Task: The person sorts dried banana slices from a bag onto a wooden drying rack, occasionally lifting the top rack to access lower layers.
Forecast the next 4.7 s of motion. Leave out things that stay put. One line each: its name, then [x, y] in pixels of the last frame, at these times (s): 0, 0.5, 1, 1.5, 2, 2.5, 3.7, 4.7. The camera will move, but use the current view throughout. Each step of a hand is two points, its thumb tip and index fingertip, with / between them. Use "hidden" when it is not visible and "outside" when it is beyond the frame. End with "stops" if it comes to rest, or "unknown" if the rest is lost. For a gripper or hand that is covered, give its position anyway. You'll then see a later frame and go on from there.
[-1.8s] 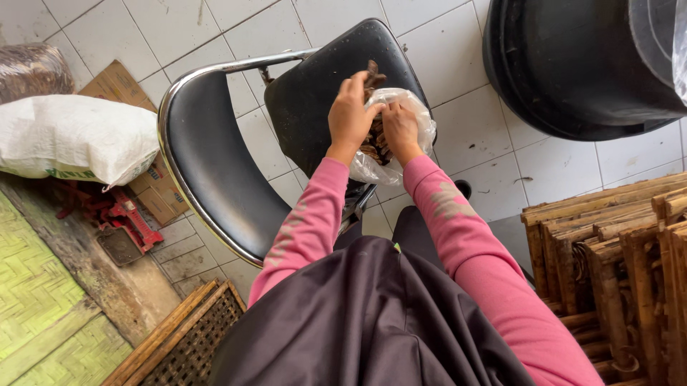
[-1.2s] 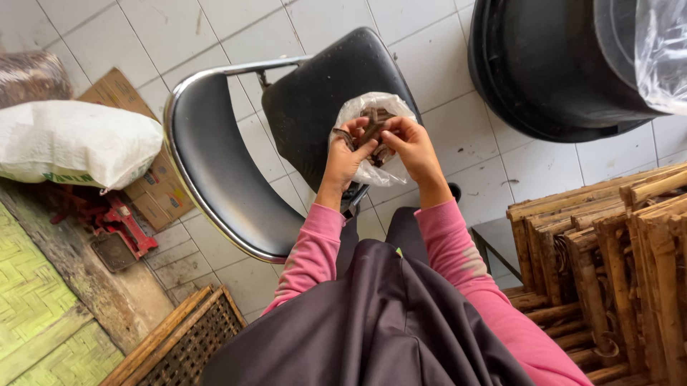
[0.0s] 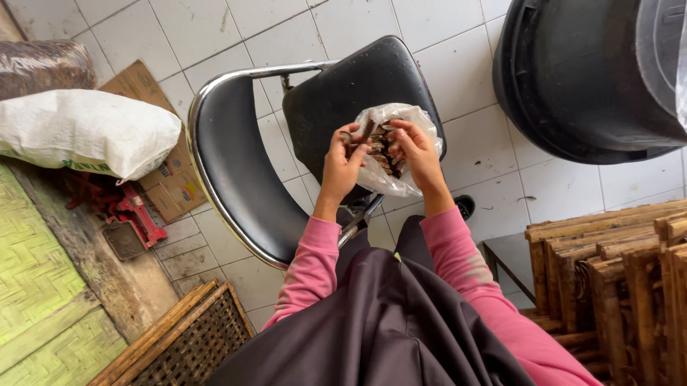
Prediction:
handful of dried banana slices: [356, 137] [335, 131] [340, 139] [340, 140] [344, 142] [347, 137] [348, 143] hidden
left hand: [364, 144]/[358, 126] [346, 137]/[332, 125] [352, 146]/[340, 122] [352, 146]/[340, 124] [362, 138]/[350, 125] [374, 154]/[345, 122] [373, 154]/[354, 129] [348, 170]/[348, 130]
right hand: [399, 131]/[391, 122] [402, 146]/[401, 141] [375, 132]/[377, 125] [380, 138]/[379, 131] [378, 137]/[382, 132] [403, 142]/[406, 136] [372, 142]/[379, 136] [377, 146]/[380, 143]

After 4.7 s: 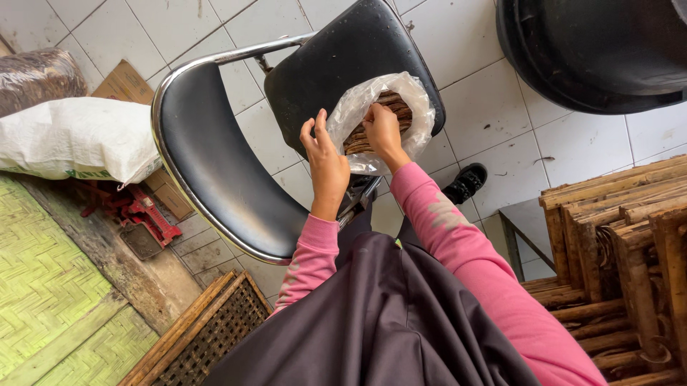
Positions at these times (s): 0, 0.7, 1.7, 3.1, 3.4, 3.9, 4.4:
clear plastic bag of dried banana slices: [380, 122] [381, 138] outside stops
left hand: [331, 154]/[321, 109] [361, 185]/[368, 179] [419, 219]/[469, 204] unknown
right hand: [365, 122]/[368, 118] [409, 167]/[407, 167] outside outside outside outside outside

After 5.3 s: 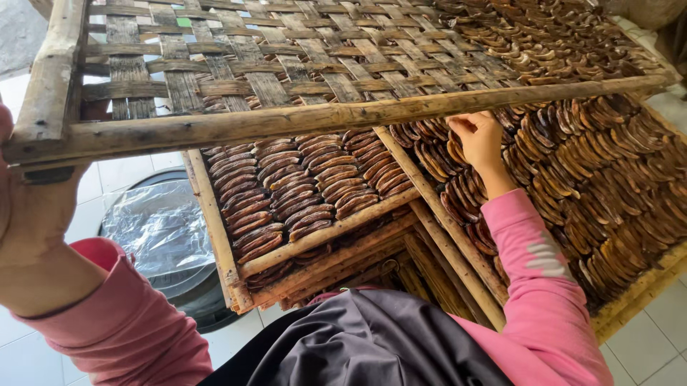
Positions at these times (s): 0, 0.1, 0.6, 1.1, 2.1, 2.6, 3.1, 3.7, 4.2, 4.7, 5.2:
woven bamboo drying tray: [360, 48] [357, 48] [486, 48] [295, 37] [257, 152] [251, 146] stops
handful of dried banana slices: hidden hidden hidden hidden [325, 207] [325, 207] [322, 211] [299, 200] [293, 195] stops
left hand: [2, 116]/[39, 93] [57, 119]/[69, 85] [38, 118]/[46, 95] outside outside outside [293, 201]/[280, 178] [306, 202]/[298, 177] [286, 193]/[282, 179] [291, 201]/[281, 178] [290, 202]/[279, 179]
right hand: [457, 124]/[452, 119] [473, 126]/[467, 114] [636, 75]/[580, 68] [614, 6]/outside [363, 226]/[358, 223] [329, 206]/[311, 199] [327, 216]/[318, 212] [301, 190]/[297, 176] [323, 203]/[313, 189] [335, 206]/[324, 194] [345, 204]/[331, 190]

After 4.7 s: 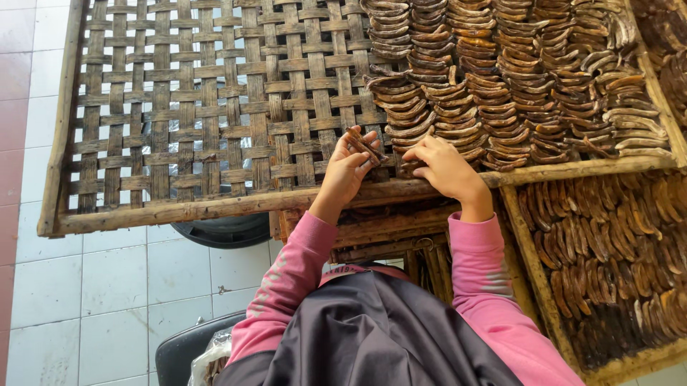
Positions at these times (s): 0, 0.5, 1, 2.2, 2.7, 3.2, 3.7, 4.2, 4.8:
clear plastic bag of dried banana slices: [213, 361] [213, 361] [213, 361] [213, 361] [213, 361] [225, 377] [225, 374] outside outside
handful of dried banana slices: [363, 145] [363, 146] [359, 144] outside outside outside outside outside outside
left hand: [365, 153]/[359, 126] [364, 154]/[356, 126] [363, 153]/[351, 126] outside outside outside outside outside outside
right hand: [413, 173]/[407, 157] [423, 173]/[414, 154] [428, 159]/[418, 152] outside outside [228, 380]/[232, 374] outside/[231, 381] outside outside

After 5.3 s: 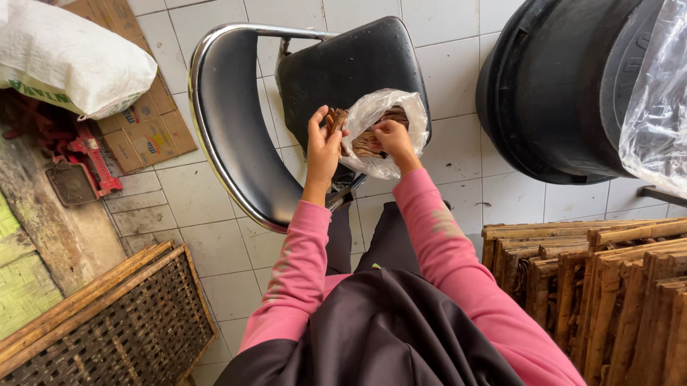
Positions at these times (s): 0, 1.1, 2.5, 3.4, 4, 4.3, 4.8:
handful of dried banana slices: [336, 122] [362, 141] [361, 133] [338, 143] [340, 133] [359, 135] [353, 124]
left hand: [337, 130]/[326, 108] [358, 142]/[356, 122] [365, 141]/[359, 118] [351, 159]/[335, 129] [349, 139]/[330, 115] [370, 141]/[354, 118] [366, 132]/[351, 112]
right hand: [375, 128]/[373, 129] [378, 125]/[373, 125] [371, 140]/[375, 137] [365, 147]/[365, 140] [369, 145]/[363, 138] [368, 143]/[368, 138] [388, 135]/[394, 130]

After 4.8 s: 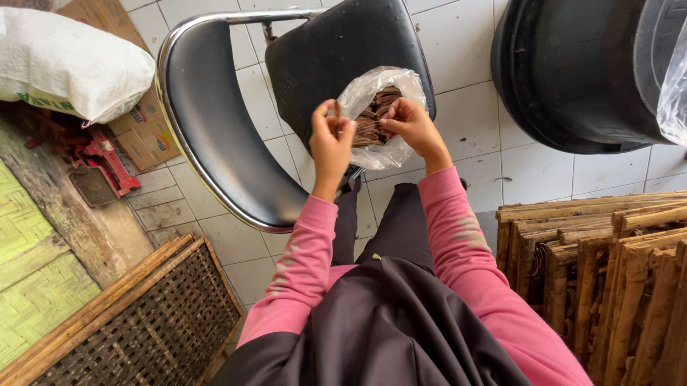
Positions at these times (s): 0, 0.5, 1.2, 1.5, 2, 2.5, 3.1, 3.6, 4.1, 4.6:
handful of dried banana slices: [337, 115] [347, 111] [369, 121] hidden hidden hidden hidden hidden hidden hidden
left hand: [352, 122]/[334, 102] [343, 119]/[341, 99] [368, 124]/[354, 96] [358, 141]/[317, 112] [344, 146]/[313, 111] [405, 197]/[416, 169] [523, 291]/[548, 275] outside outside outside
right hand: [379, 122]/[385, 116] [368, 134]/[370, 129] [386, 124]/[382, 117] [370, 136]/[369, 129] [414, 135]/[420, 130] [523, 284]/[542, 278] outside outside outside outside

